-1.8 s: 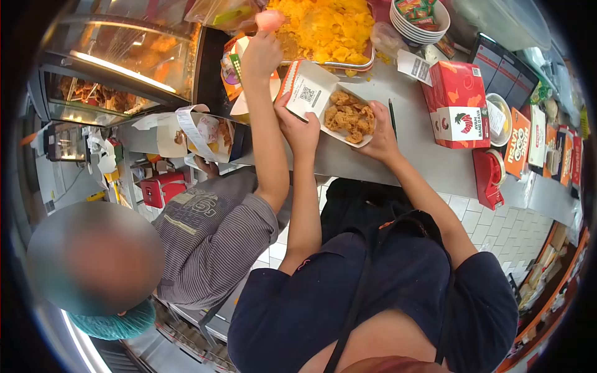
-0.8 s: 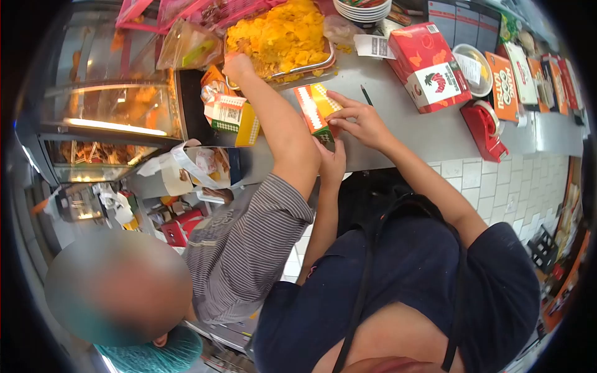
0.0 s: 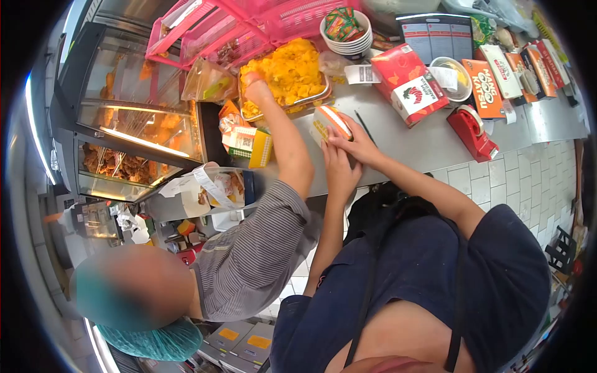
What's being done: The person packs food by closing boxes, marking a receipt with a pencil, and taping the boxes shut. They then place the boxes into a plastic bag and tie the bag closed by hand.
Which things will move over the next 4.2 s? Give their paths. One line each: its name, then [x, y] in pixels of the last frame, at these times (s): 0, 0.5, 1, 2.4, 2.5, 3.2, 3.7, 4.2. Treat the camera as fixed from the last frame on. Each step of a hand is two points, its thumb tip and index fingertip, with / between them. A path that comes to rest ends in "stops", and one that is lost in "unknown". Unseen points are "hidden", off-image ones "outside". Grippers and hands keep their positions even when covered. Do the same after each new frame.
small white snack box with yellow lettering: [332, 125] [404, 168] [498, 188] [506, 197] [509, 196] [514, 194] [397, 80] [358, 90]
small open snack box with orange and green flaps: [248, 145] [248, 145] [248, 145] [248, 145] [248, 145] [248, 145] [248, 145] [298, 134]
left hand: [360, 154]/[338, 127] [404, 146]/[383, 122] [494, 164]/[490, 162] [500, 191]/[488, 188] [504, 191]/[491, 185] [512, 205]/[514, 183] [306, 104]/[265, 112] [321, 148]/[322, 141]
right hand: [334, 134]/[336, 111] [423, 159]/[411, 145] [505, 156]/[498, 147] [490, 163]/[488, 163] [493, 165]/[491, 167] [513, 174]/[497, 175] [428, 86]/[426, 69] [390, 107]/[377, 81]

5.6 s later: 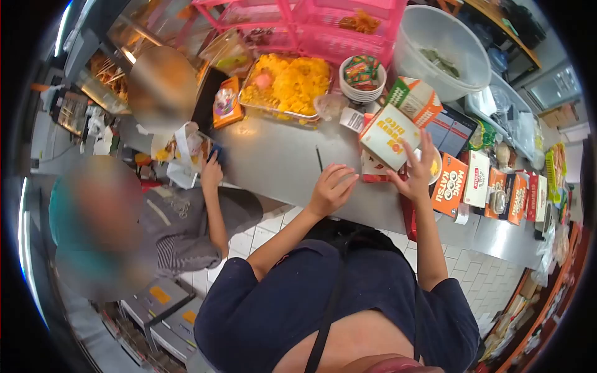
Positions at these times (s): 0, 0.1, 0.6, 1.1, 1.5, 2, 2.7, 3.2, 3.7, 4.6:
dark green pencil: [320, 160] [320, 160] [320, 160] [322, 168] [295, 181] [308, 174] [325, 164] [295, 172] [300, 176] [290, 184]
long paper receipt: [183, 145] [183, 145] [183, 145] [181, 139] [248, 155] [289, 182] [286, 160] [292, 170] [295, 171] [293, 156]
left hand: [351, 184]/[357, 177] [342, 186]/[345, 178] [312, 208]/[306, 196] [186, 147]/[179, 149] [243, 144]/[240, 140] [263, 149]/[267, 139] [290, 178]/[279, 154] [289, 179]/[279, 154] [292, 181]/[281, 155] [298, 183]/[284, 153]
right hand: [389, 167]/[404, 138] [397, 167]/[418, 144] [334, 212]/[327, 202] [326, 179]/[320, 169] [293, 182]/[291, 175] [311, 205]/[311, 215] [329, 177]/[329, 160] [300, 170]/[294, 168] [307, 176]/[301, 172] [298, 180]/[295, 178]

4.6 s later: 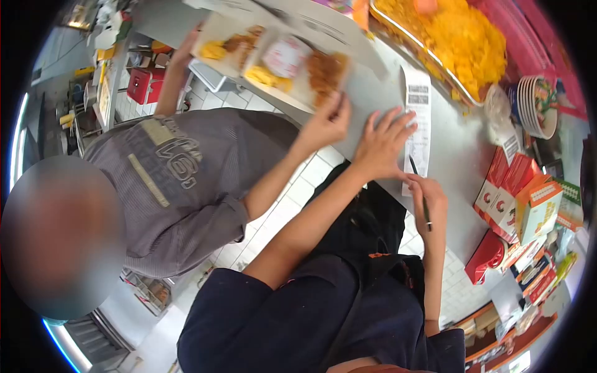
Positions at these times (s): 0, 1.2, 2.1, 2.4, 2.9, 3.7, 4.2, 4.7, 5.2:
dark green pencil: [421, 193] [448, 151] stops
long paper receipt: [417, 129] [440, 159] stops
orange Mang Katsu box: [297, 70] [297, 70] [297, 70] [297, 70] [297, 70] [400, 144] [467, 171] [388, 149] [368, 135]
green sauce packet: hidden hidden [534, 216] [366, 97] [403, 132] [403, 132] [403, 132] hidden hidden
green sauce packet: hidden hidden hidden hidden [281, 68] [290, 76] stops
left hand: [411, 174]/[414, 123] [421, 234]/[432, 216] [366, 211]/[378, 192] [312, 195]/[314, 177] [277, 76]/[272, 55] [359, 122]/[352, 113] [448, 120]/[446, 72] [374, 133]/[358, 90] [337, 124]/[322, 99]
right hand: [424, 183]/[419, 174] [567, 132]/[565, 123] [542, 251]/[564, 231] [334, 118]/[344, 65] [363, 193]/[371, 159] [423, 189]/[424, 192] [486, 214]/[497, 190] [398, 178]/[422, 159] [393, 151]/[423, 140]

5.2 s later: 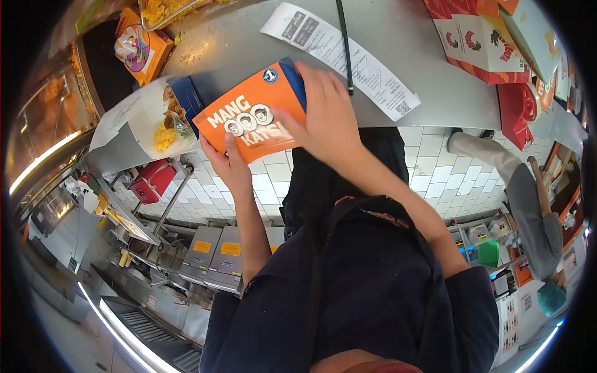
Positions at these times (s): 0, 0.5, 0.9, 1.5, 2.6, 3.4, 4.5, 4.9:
orange Mang Katsu box: [252, 114] [250, 107] [255, 96] [237, 77] [255, 46] stops
left hand: [228, 129]/[207, 121] [186, 147]/[199, 124] [223, 134]/[204, 119] [238, 121]/[236, 99] [328, 137]/[331, 132] [497, 185]/[498, 169] [443, 188]/[444, 166] [297, 179]/[306, 155]
right hand: [282, 106]/[301, 62] [283, 63]/[311, 30] [266, 72]/[276, 20] [283, 83]/[253, 74] [377, 139]/[367, 127] [553, 289]/[563, 245] unknown

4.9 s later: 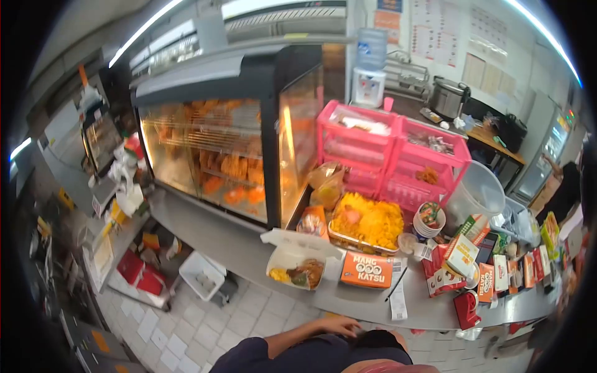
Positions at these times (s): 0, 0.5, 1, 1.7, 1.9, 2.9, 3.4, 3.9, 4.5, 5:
black tape dispenser: [550, 287] [550, 287] [550, 287] [550, 287] [550, 287] [550, 287] [550, 287] [550, 287] [552, 282] [546, 304]
left hand: [353, 330]/[360, 323] [325, 281]/[327, 257] [372, 323]/[385, 312] outside [482, 369]/[472, 369] [525, 342]/[525, 337] [506, 357]/[506, 354] [492, 340]/[487, 339] [533, 320]/[531, 322] [523, 300]/[519, 293]
right hand: [357, 344]/[355, 340] [540, 306]/[549, 302] [384, 320]/[393, 305] [497, 338]/[495, 348] [489, 332]/[486, 337] outside/[471, 370] unknown

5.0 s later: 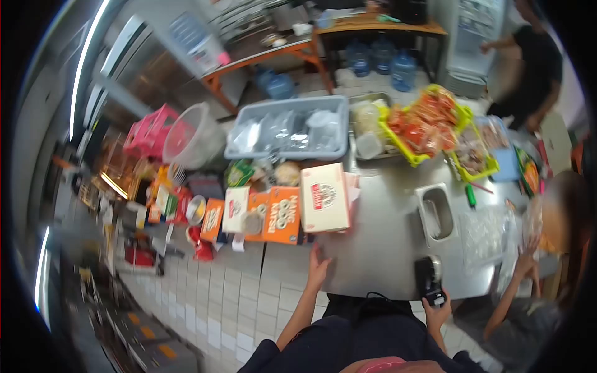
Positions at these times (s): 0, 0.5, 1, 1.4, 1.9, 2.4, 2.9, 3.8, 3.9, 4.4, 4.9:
black tape dispenser: [430, 280] [403, 224] [411, 237] stops
cream and red meal box: [324, 198] [326, 198] [328, 199] [342, 200] [351, 196] [356, 188] [356, 188] [363, 194] [361, 191] [349, 222] [367, 270]
stack of cream and red meal boxes: [347, 207] [341, 210] [342, 214] [355, 225] stops
left hand: [332, 257]/[321, 242] [330, 242]/[318, 224] [328, 236]/[321, 222] [341, 246]/[334, 231] [363, 250]/[353, 228] [377, 258]/[378, 239] [406, 263]/[413, 259] [354, 213]/[356, 189] [354, 212]/[366, 193] [338, 244]/[359, 227] [363, 288]/[374, 280]
right hand: [424, 296]/[441, 284] [393, 240]/[413, 233] [403, 254]/[421, 247] [402, 272]/[423, 249] [486, 327]/[468, 293] outside [414, 250]/[417, 243] [354, 239]/[353, 235] [357, 240]/[357, 236] [378, 244]/[399, 247] [411, 270]/[418, 264]

